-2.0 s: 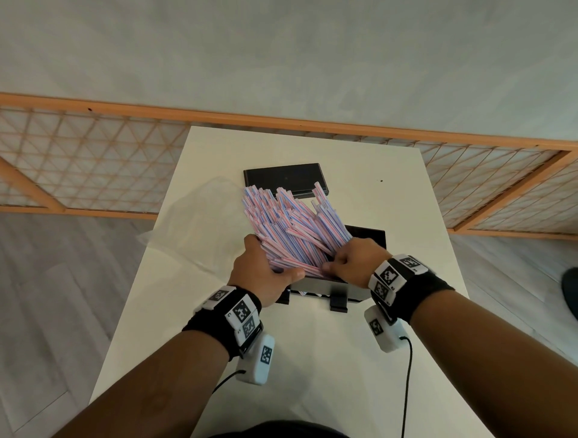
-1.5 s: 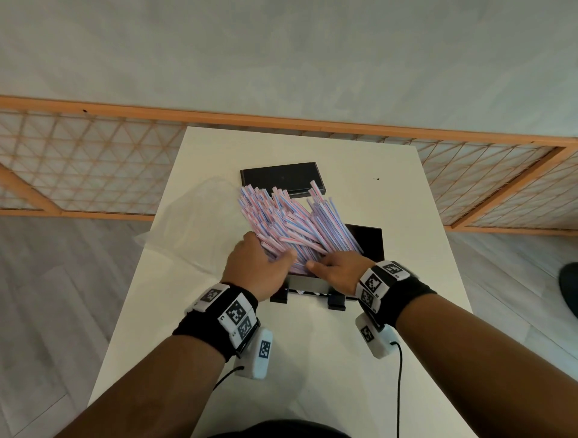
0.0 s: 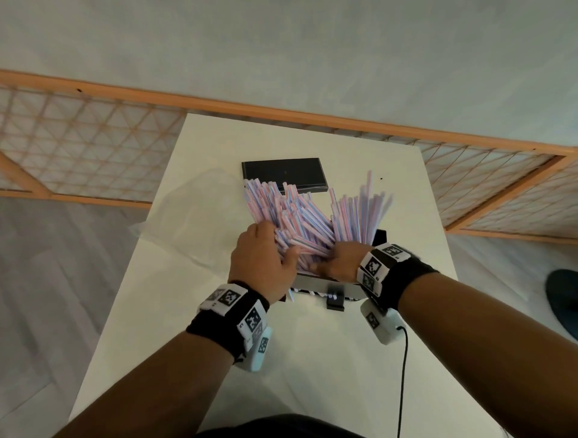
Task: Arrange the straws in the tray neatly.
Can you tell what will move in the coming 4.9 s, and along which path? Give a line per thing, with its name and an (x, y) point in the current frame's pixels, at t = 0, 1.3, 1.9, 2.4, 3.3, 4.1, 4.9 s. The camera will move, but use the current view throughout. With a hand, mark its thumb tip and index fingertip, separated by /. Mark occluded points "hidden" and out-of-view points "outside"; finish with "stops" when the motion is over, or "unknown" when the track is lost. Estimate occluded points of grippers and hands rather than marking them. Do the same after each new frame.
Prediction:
bunch of pink and blue striped straws: (303, 225) (305, 228) (301, 230) (299, 227) (289, 225) (293, 228) (297, 229)
left hand: (295, 247)/(276, 235) (302, 253)/(259, 222) (300, 257)/(260, 228) (301, 258)/(261, 227) (303, 261)/(263, 229) (279, 239)/(255, 222) (294, 254)/(273, 261)
right hand: (311, 267)/(333, 275) (348, 253)/(372, 247) (362, 201)/(369, 214) (335, 265)/(370, 240) (315, 237)/(324, 224) (341, 264)/(338, 254) (318, 266)/(323, 276)

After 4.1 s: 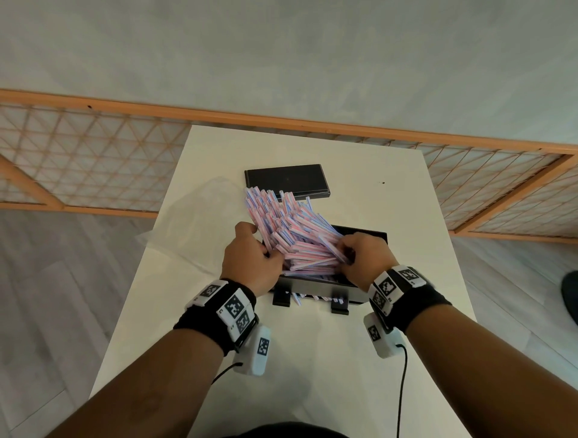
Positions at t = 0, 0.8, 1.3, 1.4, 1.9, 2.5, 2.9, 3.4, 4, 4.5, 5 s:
bunch of pink and blue striped straws: (294, 234) (298, 234) (297, 233) (297, 234) (298, 232) (300, 225) (296, 218) (292, 224) (294, 231) stops
left hand: (280, 245)/(257, 228) (295, 259)/(275, 267) (280, 265)/(278, 264) (277, 264)/(276, 269) (281, 256)/(263, 244) (300, 249)/(283, 232) (306, 244)/(292, 231) (284, 253)/(268, 251) (296, 255)/(281, 272) (317, 258)/(292, 270) (310, 252)/(292, 270)
right hand: (343, 269)/(340, 259) (320, 271)/(326, 281) (312, 267)/(309, 263) (313, 267)/(309, 263) (319, 271)/(334, 280) (303, 266)/(315, 255) (293, 256)/(299, 236) (294, 264)/(310, 242) (335, 266)/(345, 261) (347, 258)/(352, 245) (342, 255)/(343, 242)

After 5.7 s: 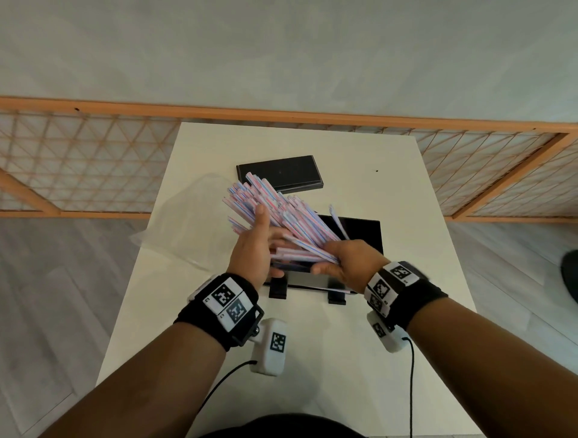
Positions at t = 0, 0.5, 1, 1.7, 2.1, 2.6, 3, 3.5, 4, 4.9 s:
bunch of pink and blue striped straws: (284, 219) (283, 215) (286, 225) (276, 210) (282, 220) (282, 222) (282, 220) (284, 218) (283, 219) (277, 211)
left hand: (260, 204)/(293, 236) (293, 250)/(293, 255) (276, 238)/(254, 255) (302, 222)/(296, 231) (266, 222)/(256, 244) (276, 223)/(245, 227) (283, 221)/(276, 244) (278, 213)/(278, 236) (266, 212)/(268, 237) (300, 222)/(287, 242)
right hand: (309, 268)/(319, 262) (297, 262)/(317, 267) (330, 224)/(332, 216) (295, 243)/(291, 244) (304, 257)/(314, 264) (318, 256)/(333, 252) (303, 265)/(320, 255) (305, 250)/(312, 242) (316, 245)/(316, 238) (284, 250)/(288, 251)

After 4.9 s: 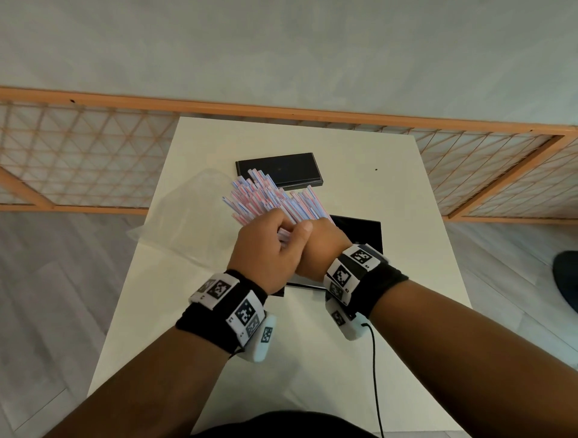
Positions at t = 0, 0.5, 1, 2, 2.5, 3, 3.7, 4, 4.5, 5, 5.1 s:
bunch of pink and blue striped straws: (278, 208) (282, 216) (285, 218) (278, 213) (278, 219) (277, 223) (278, 221) (277, 219) (275, 207) (288, 197) (267, 208)
left hand: (303, 219)/(289, 238) (268, 225)/(265, 241) (261, 215)/(244, 222) (292, 202)/(281, 183) (265, 191)/(263, 193) (269, 202)/(252, 217) (297, 257)/(277, 248) (295, 247)/(277, 247) (290, 221)/(283, 231) (319, 161)/(305, 140) (336, 184)/(327, 182)
right hand: (285, 247)/(289, 248) (289, 268)/(312, 253) (302, 247)/(329, 264) (291, 242)/(302, 220) (296, 248)/(323, 216) (310, 255)/(331, 247) (284, 270)/(284, 257) (282, 267)/(290, 244) (284, 245)/(285, 243) (284, 208)/(288, 224) (286, 227)/(287, 216)

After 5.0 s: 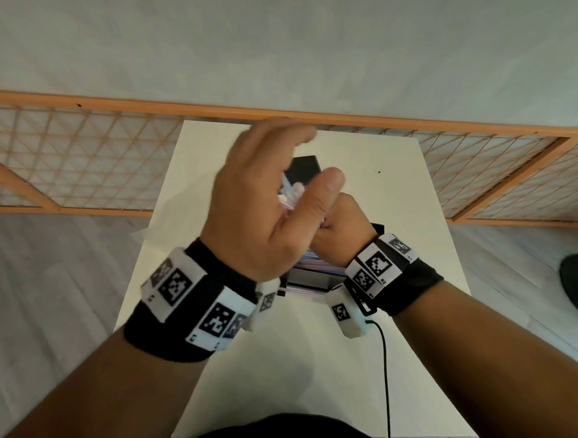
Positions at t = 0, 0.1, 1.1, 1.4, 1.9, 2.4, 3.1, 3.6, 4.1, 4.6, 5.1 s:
bunch of pink and blue striped straws: (291, 200) (270, 211) (292, 220) (297, 215) (288, 219) (283, 220) (285, 225) (291, 222) (281, 222) (285, 222) (286, 222)
left hand: (321, 165)/(308, 144) (338, 188)/(329, 186) (284, 200)/(278, 209) (291, 209)/(269, 215) (288, 235)/(257, 216) (284, 235)/(244, 220) (245, 183)/(223, 190) (288, 203)/(281, 229) (275, 237)/(276, 272) (285, 220)/(280, 247) (276, 255)/(275, 258)
right hand: (287, 211)/(291, 227) (289, 230)/(290, 219) (278, 270)/(306, 265) (269, 260)/(295, 249) (322, 249)/(345, 241) (318, 231)/(327, 224) (306, 231)/(314, 225) (286, 259)/(295, 251) (287, 267)/(303, 260) (271, 274)/(289, 255) (281, 268)/(302, 261)

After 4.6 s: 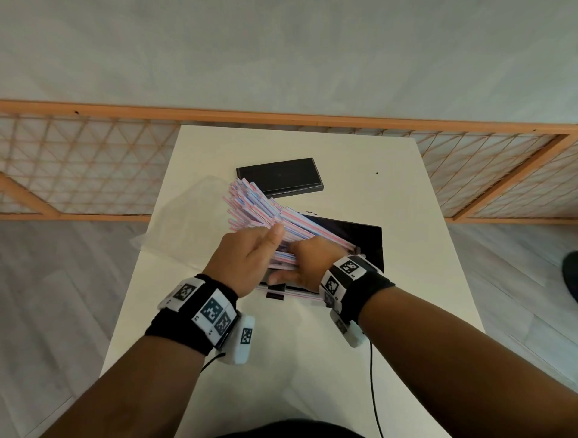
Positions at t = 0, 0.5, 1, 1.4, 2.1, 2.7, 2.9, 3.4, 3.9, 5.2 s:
left hand: (281, 225)/(277, 251) (273, 259)/(272, 262) (281, 261)/(276, 274) (280, 263)/(275, 270) (274, 250)/(250, 235) (263, 205)/(272, 225) (260, 202)/(277, 223) (255, 187)/(270, 209) (242, 192)/(254, 217) (291, 234)/(281, 221)
right hand: (268, 278)/(286, 258) (278, 272)/(300, 265) (309, 258)/(325, 263) (301, 275)/(316, 257) (311, 250)/(332, 247) (297, 257)/(311, 235) (296, 251)/(305, 235) (302, 244)/(302, 231) (290, 257)/(287, 241) (293, 254)/(300, 243)

